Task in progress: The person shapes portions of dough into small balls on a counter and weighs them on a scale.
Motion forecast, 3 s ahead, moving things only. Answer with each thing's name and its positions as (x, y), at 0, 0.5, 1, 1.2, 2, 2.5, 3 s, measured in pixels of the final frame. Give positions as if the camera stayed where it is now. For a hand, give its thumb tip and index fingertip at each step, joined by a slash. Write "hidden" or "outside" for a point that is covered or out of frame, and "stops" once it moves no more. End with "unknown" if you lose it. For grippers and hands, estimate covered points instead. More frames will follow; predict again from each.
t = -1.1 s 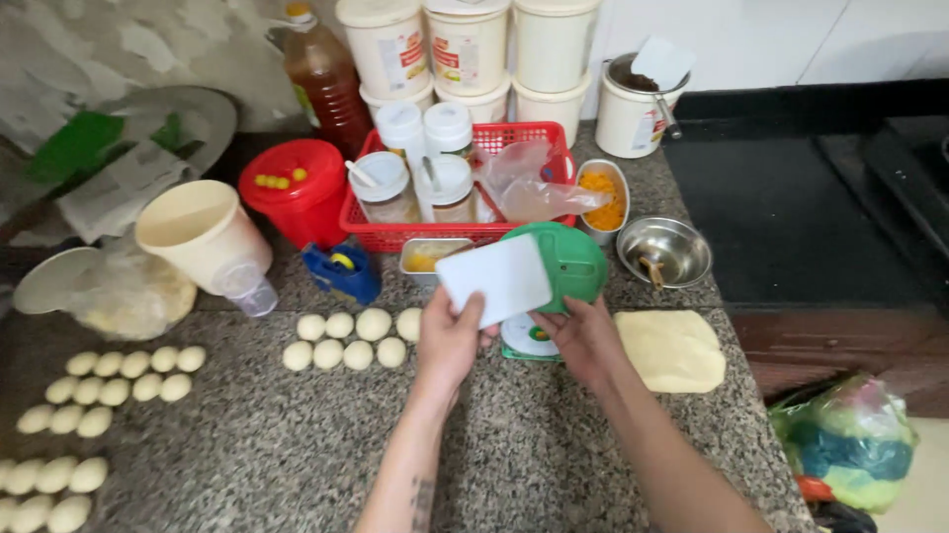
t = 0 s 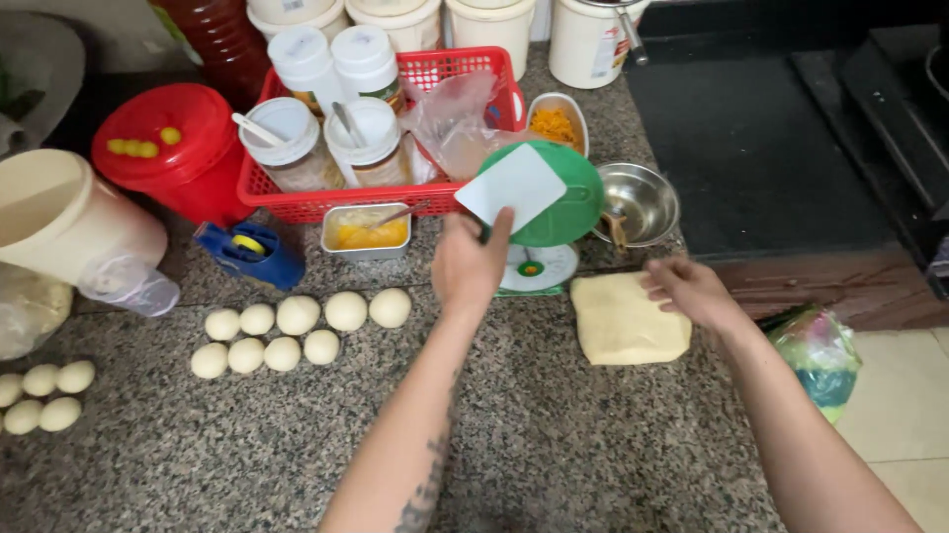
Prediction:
flat sheet of dough: (630, 318) (662, 317) (654, 316) (664, 312) (645, 454) outside outside
left hand: (509, 209)/(480, 232) (628, 309)/(614, 280) (631, 308)/(604, 284) (647, 316)/(625, 294) (589, 456)/(594, 438) outside/(265, 504) (315, 530)/(317, 474)
right hand: (650, 261)/(654, 262) (640, 314)/(646, 269) (632, 317)/(632, 281) (650, 318)/(641, 281) (674, 435)/(652, 420) (374, 508)/(320, 468) (321, 521)/(327, 471)

